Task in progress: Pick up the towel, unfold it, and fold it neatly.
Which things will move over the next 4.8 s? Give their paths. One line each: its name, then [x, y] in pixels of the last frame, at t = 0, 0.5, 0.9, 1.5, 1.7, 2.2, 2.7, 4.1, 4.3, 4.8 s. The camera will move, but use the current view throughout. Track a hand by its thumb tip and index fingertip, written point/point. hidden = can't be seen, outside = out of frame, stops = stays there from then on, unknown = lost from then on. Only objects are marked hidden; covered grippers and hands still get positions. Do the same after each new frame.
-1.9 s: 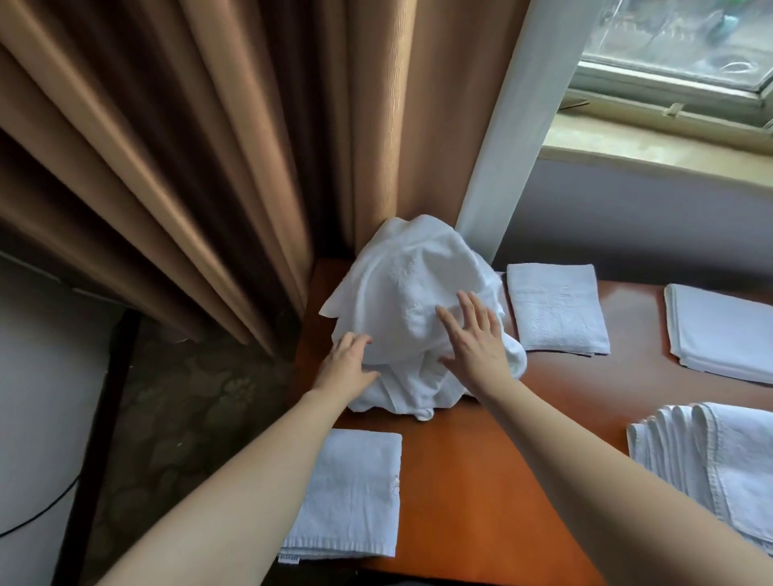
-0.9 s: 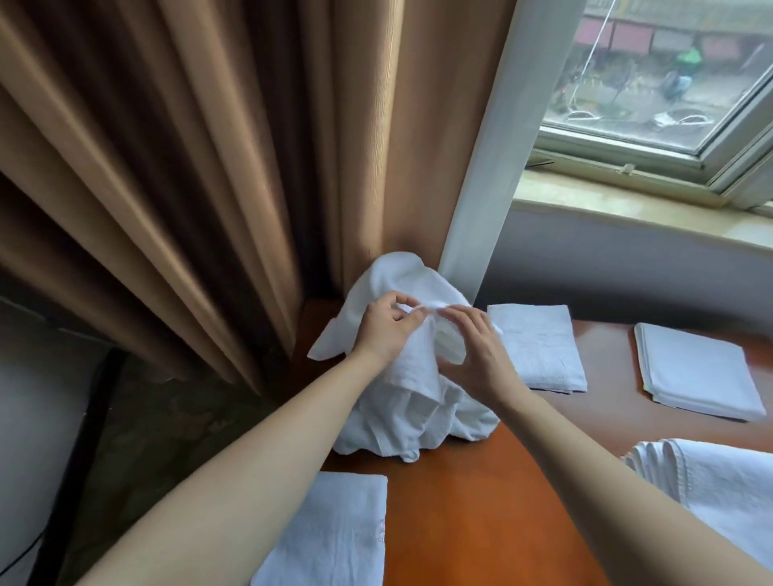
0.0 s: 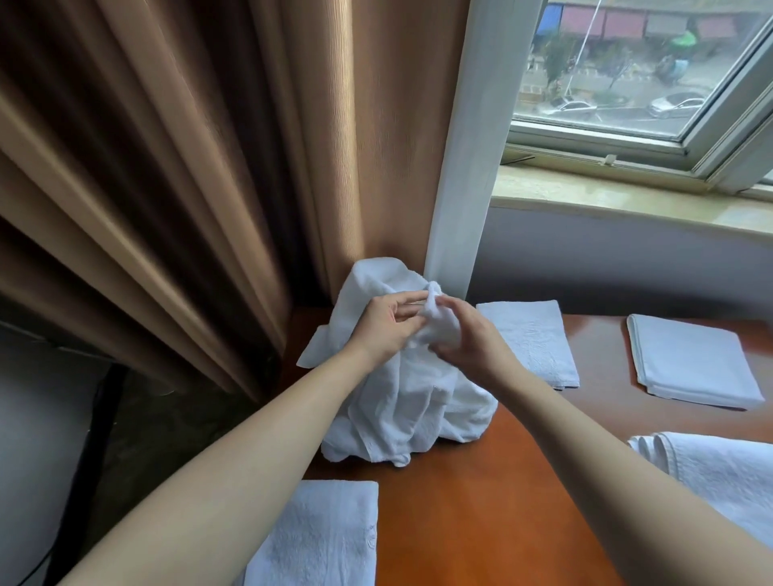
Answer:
white towel with pink flower: [396, 312] [418, 303] [434, 263] [410, 198] [409, 136] [395, 138] [403, 308] [410, 343] [411, 326] [415, 204]
left hand: [426, 316]/[429, 296] [347, 326]/[351, 328] [316, 227]/[330, 226] outside outside outside [313, 207]/[321, 217] [355, 379]/[342, 385] [339, 296]/[349, 300] [312, 19]/[324, 40]
right hand: [435, 349]/[436, 305] [476, 278]/[475, 284] [527, 217]/[525, 229] [649, 59]/[649, 67] outside outside [489, 210]/[490, 216] [494, 357]/[492, 367] [502, 297]/[496, 310] [579, 79]/[592, 43]

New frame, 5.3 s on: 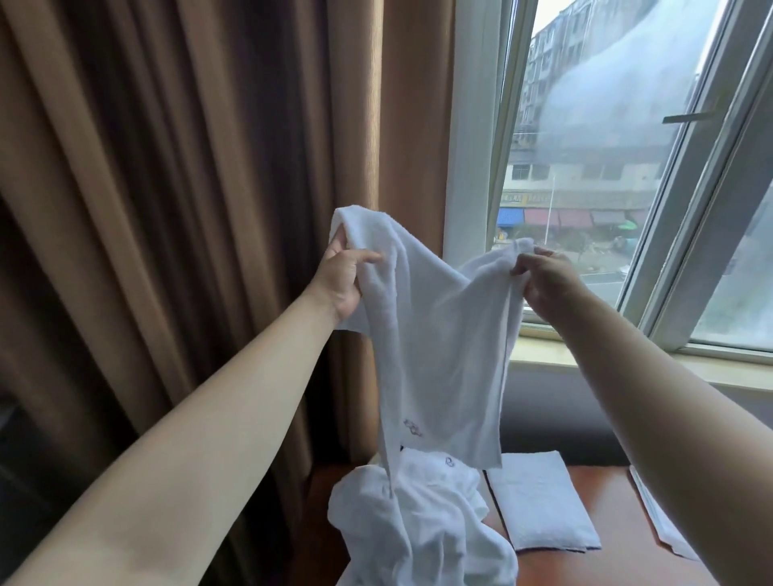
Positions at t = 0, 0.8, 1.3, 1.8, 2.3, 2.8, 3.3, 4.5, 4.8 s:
white towel with pink flower: [437, 344] [431, 394] [415, 352] [419, 352] [415, 337] [413, 377] [427, 369] [547, 508] outside
left hand: [386, 261]/[380, 224] [350, 299]/[361, 298] [319, 248]/[332, 244] [299, 230]/[309, 236] [295, 242]/[302, 243] [295, 267]/[287, 261] [304, 304]/[306, 284] [385, 444]/[399, 455] [395, 537]/[405, 548]
right hand: [515, 279]/[517, 264] [498, 316]/[505, 313] [548, 258]/[531, 269] [556, 273]/[540, 272] [532, 242]/[514, 261] [533, 292]/[534, 292] [566, 297]/[565, 285] [687, 448]/[697, 456] [737, 529]/[748, 539]

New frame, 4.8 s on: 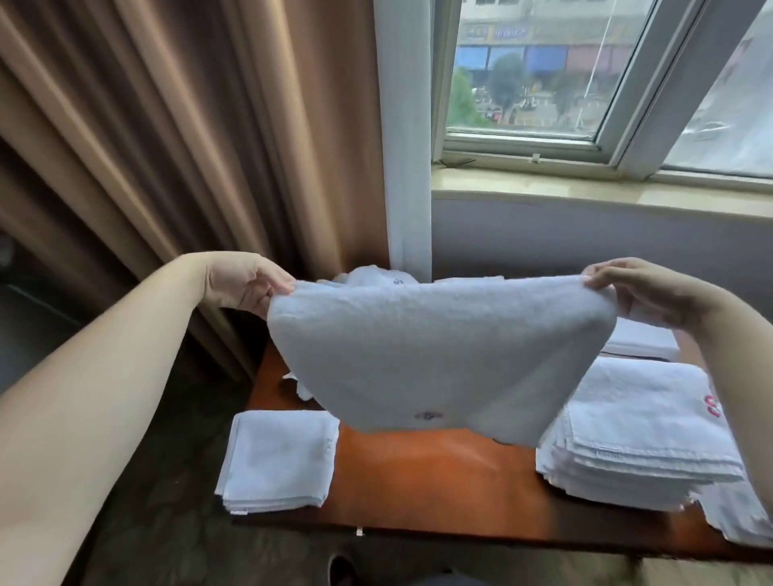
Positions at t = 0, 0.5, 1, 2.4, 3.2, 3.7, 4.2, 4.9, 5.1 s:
white towel with pink flower: [441, 353] [427, 411] [421, 408] [460, 444] [478, 423] [444, 420] [432, 428] [435, 437] [441, 431]
left hand: [293, 295]/[307, 307] [327, 344]/[331, 353] [371, 463]/[385, 448] [499, 361]/[496, 362] [533, 327]/[523, 330] [420, 343]/[424, 336] [402, 374]/[402, 369] [411, 433]/[392, 433] [414, 428]/[411, 424]
right hand: [583, 287]/[587, 292] [521, 341]/[521, 344] [477, 446]/[477, 444] [525, 503]/[528, 505] [545, 493]/[537, 457] [453, 493]/[444, 474] [441, 448]/[454, 459] [466, 427]/[467, 433] [475, 420]/[475, 423]

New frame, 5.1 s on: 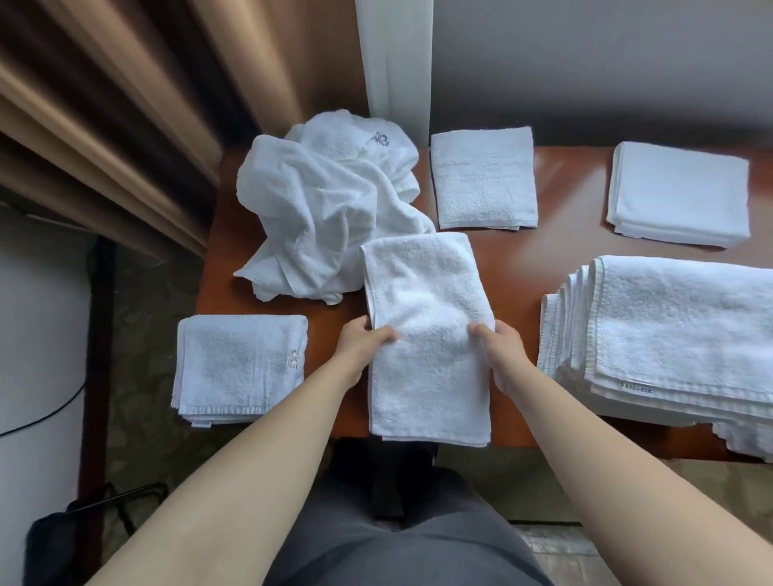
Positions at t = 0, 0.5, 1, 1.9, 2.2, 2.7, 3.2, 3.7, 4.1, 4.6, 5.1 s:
white towel with pink flower: [428, 338] [434, 302] [429, 338] [427, 343] [425, 343] [442, 343] [452, 337] [324, 304] [231, 353] [242, 364] [259, 368]
left hand: [395, 337]/[392, 330] [385, 302]/[376, 256] [370, 306]/[359, 308] [396, 349]/[359, 332] [392, 350]/[357, 334] [403, 346]/[380, 338] [401, 346]/[405, 331] [262, 301]/[265, 286] [167, 350]/[167, 336] [190, 367]/[193, 360] [214, 380]/[219, 332]
right hand: [470, 327]/[469, 328] [481, 327]/[482, 276] [495, 310]/[489, 299] [462, 338]/[476, 343] [463, 332]/[472, 339] [484, 331]/[490, 361] [498, 326]/[487, 342] [370, 290]/[364, 295] [265, 345]/[274, 359] [277, 355]/[290, 368] [254, 398]/[267, 324]

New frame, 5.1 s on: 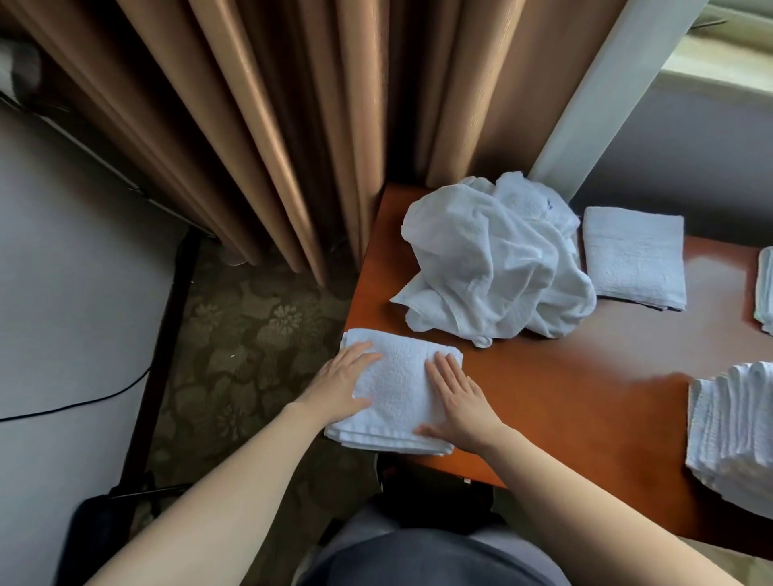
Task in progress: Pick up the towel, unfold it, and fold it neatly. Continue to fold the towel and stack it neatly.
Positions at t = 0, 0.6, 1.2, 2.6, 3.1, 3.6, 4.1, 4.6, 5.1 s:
white towel with blue flower: [483, 262] [478, 266] [471, 268] [468, 276] [495, 227] [500, 249] [492, 252] [517, 264] [510, 258]
left hand: [368, 401]/[380, 355] [421, 319]/[418, 309] [466, 289]/[444, 305] [422, 315]/[406, 311] [493, 161]/[500, 161] [493, 253]/[492, 251] [449, 200]/[451, 209] [531, 177]/[522, 178] [495, 220]/[490, 230]
right hand: [415, 428]/[434, 357] [486, 333]/[491, 315] [520, 232]/[524, 215] [510, 269]/[521, 241] [567, 185]/[556, 196] [581, 232]/[599, 223] [552, 240]/[551, 237] [636, 274]/[633, 272] [544, 222]/[542, 203]

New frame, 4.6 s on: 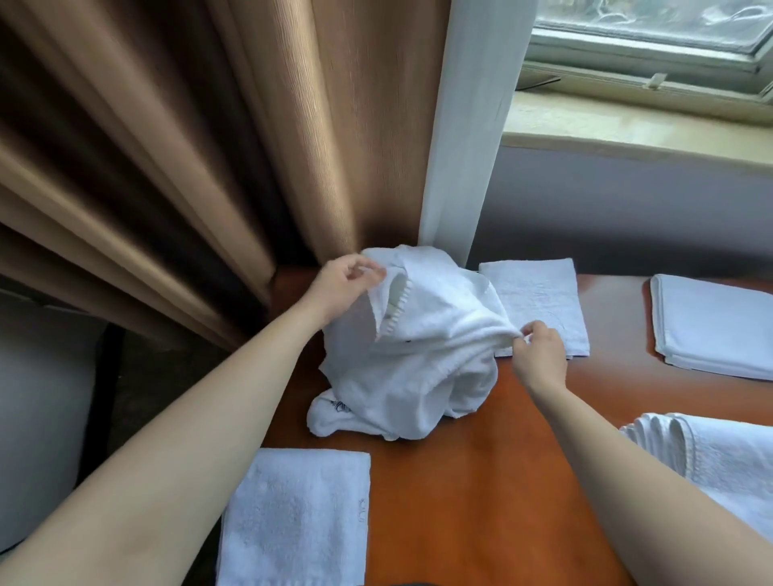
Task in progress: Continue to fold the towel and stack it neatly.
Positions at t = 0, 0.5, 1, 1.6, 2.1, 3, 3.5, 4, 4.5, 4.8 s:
white towel with blue flower: [417, 338] [405, 337] [398, 348] [406, 334] [409, 335] [404, 321] [409, 316] [405, 326] [409, 310] [400, 280]
left hand: [387, 273]/[382, 271] [366, 316]/[364, 326] [381, 276]/[361, 279] [329, 318]/[323, 327] [358, 371]/[342, 375] [341, 323]/[354, 338] [332, 347]/[347, 345] [356, 382]/[350, 381] [271, 242]/[279, 256] [223, 155]/[230, 183]
right hand: [524, 341]/[522, 338] [413, 313]/[410, 292] [380, 273]/[381, 277] [437, 279]/[454, 258] [460, 275]/[465, 285] [448, 257]/[458, 274] [493, 266]/[498, 272] [499, 305]/[494, 313] [556, 238]/[536, 210] [609, 142]/[616, 101]

